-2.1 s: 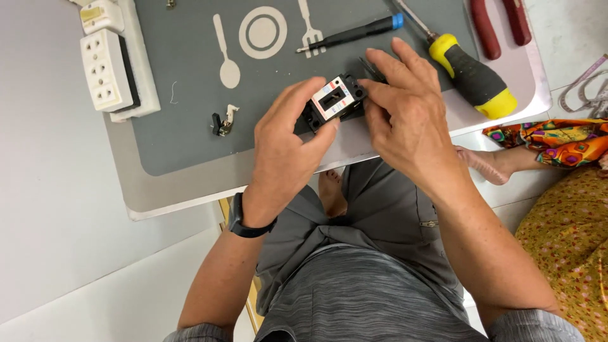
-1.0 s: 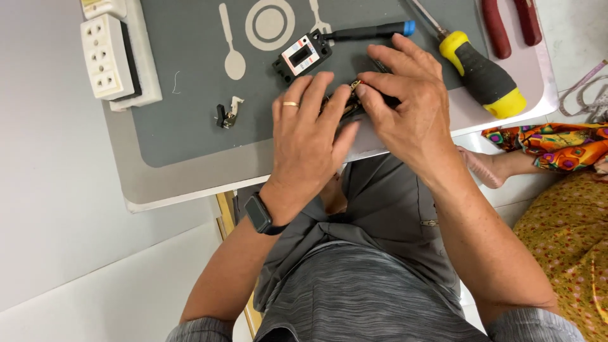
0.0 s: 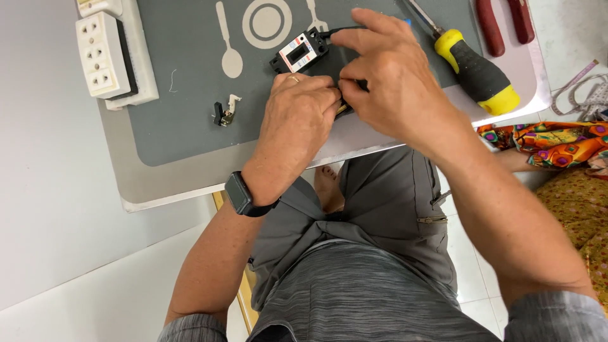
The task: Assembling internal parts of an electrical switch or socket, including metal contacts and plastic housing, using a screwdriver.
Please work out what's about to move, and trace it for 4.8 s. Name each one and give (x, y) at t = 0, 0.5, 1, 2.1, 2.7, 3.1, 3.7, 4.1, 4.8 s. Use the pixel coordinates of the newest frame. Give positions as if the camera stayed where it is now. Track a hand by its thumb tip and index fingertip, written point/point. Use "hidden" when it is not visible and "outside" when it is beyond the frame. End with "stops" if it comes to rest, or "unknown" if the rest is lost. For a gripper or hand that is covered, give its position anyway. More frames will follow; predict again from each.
metal toggle mechanism with white lever: (226, 112) (226, 112) (226, 112) (226, 112) (226, 112) (226, 112) (210, 113) (248, 117) (313, 146)
left hand: (333, 100)/(336, 102) (333, 102)/(339, 94) (337, 115)/(338, 100) (335, 113)/(337, 93) (341, 119)/(342, 88) (260, 123)/(238, 92) (204, 126)/(200, 114) (234, 128)/(235, 118) (297, 168)/(293, 117)
right hand: (351, 81)/(352, 86) (367, 99)/(360, 82) (353, 93)/(346, 74) (358, 84)/(351, 78) (354, 100)/(355, 79) (393, 118)/(394, 106) (359, 271)/(343, 268) (347, 256)/(327, 239) (333, 142)/(319, 125)

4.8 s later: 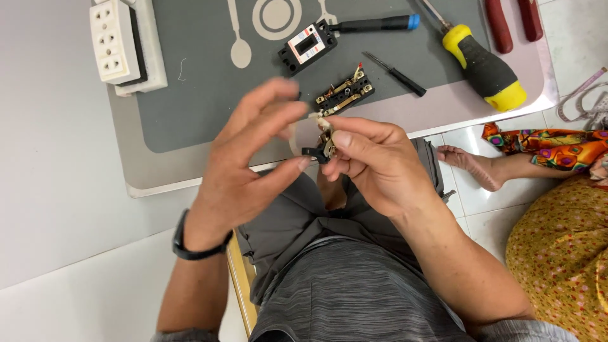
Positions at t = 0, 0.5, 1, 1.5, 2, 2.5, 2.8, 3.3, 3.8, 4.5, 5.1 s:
metal toggle mechanism with white lever: (323, 143) (327, 148) (327, 149) (325, 151) (323, 169) (328, 170) (331, 166) (335, 164) (331, 164) (326, 173) (401, 126)
left hand: (307, 164)/(306, 111) (312, 179)/(326, 126) (312, 164)/(321, 139) (318, 163)/(326, 127) (319, 175)/(320, 150) (325, 169)/(322, 146) (331, 177)/(326, 142) (331, 178)/(328, 156) (334, 182)/(324, 152) (319, 166)/(313, 135) (299, 108)/(298, 93)
right hand: (344, 139)/(330, 122) (342, 157)/(344, 129) (334, 165)/(341, 143) (332, 165)/(337, 146) (317, 181)/(325, 157) (324, 185)/(331, 165) (331, 184)/(335, 161) (339, 176)/(346, 153) (346, 167)/(348, 142) (339, 177)/(333, 152) (413, 141)/(417, 109)

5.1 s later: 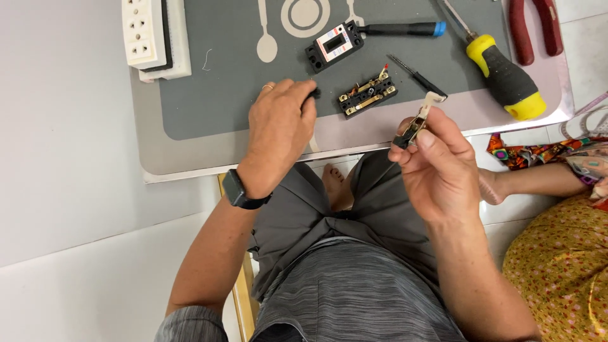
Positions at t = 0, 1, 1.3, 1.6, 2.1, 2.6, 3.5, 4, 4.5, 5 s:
black switch base with brass contacts: (367, 95) (367, 95) (367, 95) (367, 95) (367, 95) (367, 95) (379, 88) stops
metal toggle mechanism with white lever: (416, 123) (402, 106) (389, 125) (380, 126) (351, 169) (359, 93) (357, 82) (360, 81) (360, 85) (381, 81)
small black plastic insert: (314, 93) (302, 91) (297, 90) (297, 90) (297, 90) (297, 90) (297, 90) (297, 90) hidden hidden
left hand: (314, 100)/(314, 86) (380, 152)/(405, 45) (382, 145)/(398, 98) (371, 161)/(387, 110) (338, 173)/(356, 157) (355, 107)/(357, 97) (349, 97)/(351, 88) (353, 95)/(357, 86) (356, 103)/(353, 86) (373, 82)/(375, 72)
right hand: (426, 139)/(432, 108) (416, 119)/(415, 91) (405, 127)/(399, 103) (395, 128)/(388, 106) (358, 158)/(340, 156) (418, 119)/(425, 95) (404, 100)/(406, 74) (403, 100)/(405, 74) (402, 98)/(402, 82) (403, 98)/(403, 75)

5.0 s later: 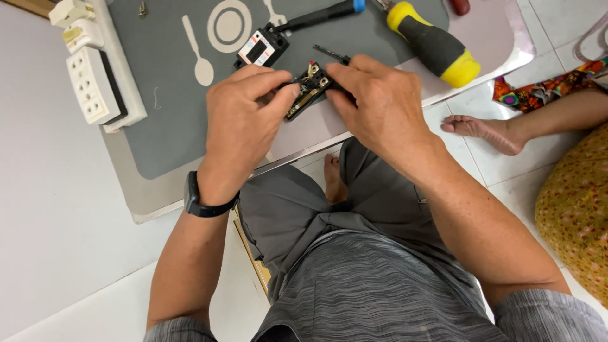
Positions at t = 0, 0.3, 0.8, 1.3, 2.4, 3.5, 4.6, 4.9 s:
black switch base with brass contacts: (308, 91) (308, 93) (312, 90) (304, 96) (290, 110) (289, 111) (310, 92) (307, 97)
metal toggle mechanism with white lever: (300, 86) (300, 86) (302, 88) (293, 94) (288, 105) (292, 99) (305, 89) (302, 92)
left hand: (292, 90)/(292, 79) (287, 90)/(288, 81) (292, 97)/(292, 84) (279, 113)/(286, 77) (286, 121)/(290, 88) (297, 110)/(287, 87) (295, 97)/(297, 78) (290, 103)/(294, 84)
right hand: (338, 92)/(329, 70) (338, 93)/(327, 74) (338, 93)/(328, 73) (330, 97)/(317, 66) (306, 97)/(296, 84) (307, 98)/(294, 81) (335, 89)/(329, 75) (332, 93)/(328, 85)

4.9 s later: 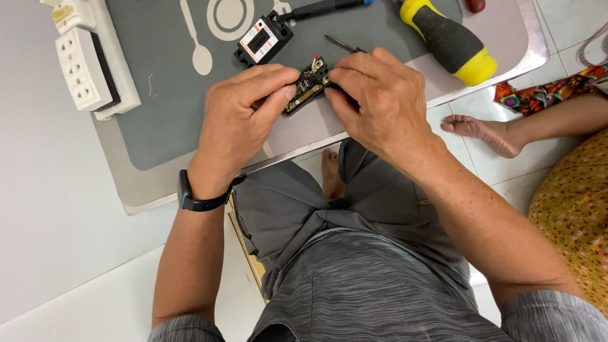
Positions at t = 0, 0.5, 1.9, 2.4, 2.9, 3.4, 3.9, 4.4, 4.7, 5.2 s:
black switch base with brass contacts: (308, 87) (306, 89) (304, 97) (317, 91) (317, 91) (319, 93) (312, 98) (304, 104) stops
metal toggle mechanism with white lever: (303, 82) (297, 85) (293, 94) (307, 88) (307, 88) (309, 89) (304, 94) (296, 100) stops
small black plastic insert: hidden hidden (241, 116) (324, 150) (331, 138) (353, 99) (339, 95) (318, 95) stops
left hand: (290, 93)/(294, 73) (289, 99)/(290, 63) (245, 122)/(234, 116) (310, 149)/(321, 150) (317, 131)/(332, 140) (294, 102)/(294, 80) (289, 102)/(290, 86) (282, 108)/(285, 96) (281, 105)/(282, 93) (280, 103)/(283, 94)
right hand: (334, 84)/(330, 75) (333, 94)/(333, 88) (334, 97)/(334, 91) (328, 165)/(327, 147) (345, 147)/(337, 146) (363, 114)/(358, 119) (351, 104)/(345, 110) (328, 105)/(328, 116) (331, 106)/(325, 109) (327, 105)/(319, 109)

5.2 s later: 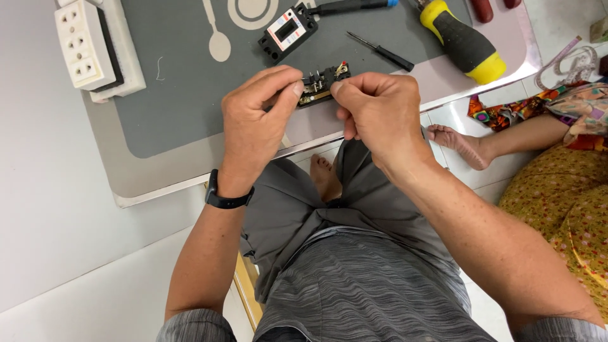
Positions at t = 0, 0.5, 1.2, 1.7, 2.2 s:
black switch base with brass contacts: (319, 86) (317, 90) (326, 90) (331, 88) (338, 82)
small black plastic insert: (330, 77) (335, 77) (383, 82) (423, 82) (408, 96)
left hand: (296, 83)/(302, 72) (294, 86)/(297, 74) (294, 87)/(300, 71) (293, 82)/(300, 67) (304, 77)/(311, 60)
right hand: (342, 89)/(333, 93) (347, 92)/(338, 88) (392, 101)/(386, 100) (430, 99)/(425, 98) (419, 113)/(409, 109)

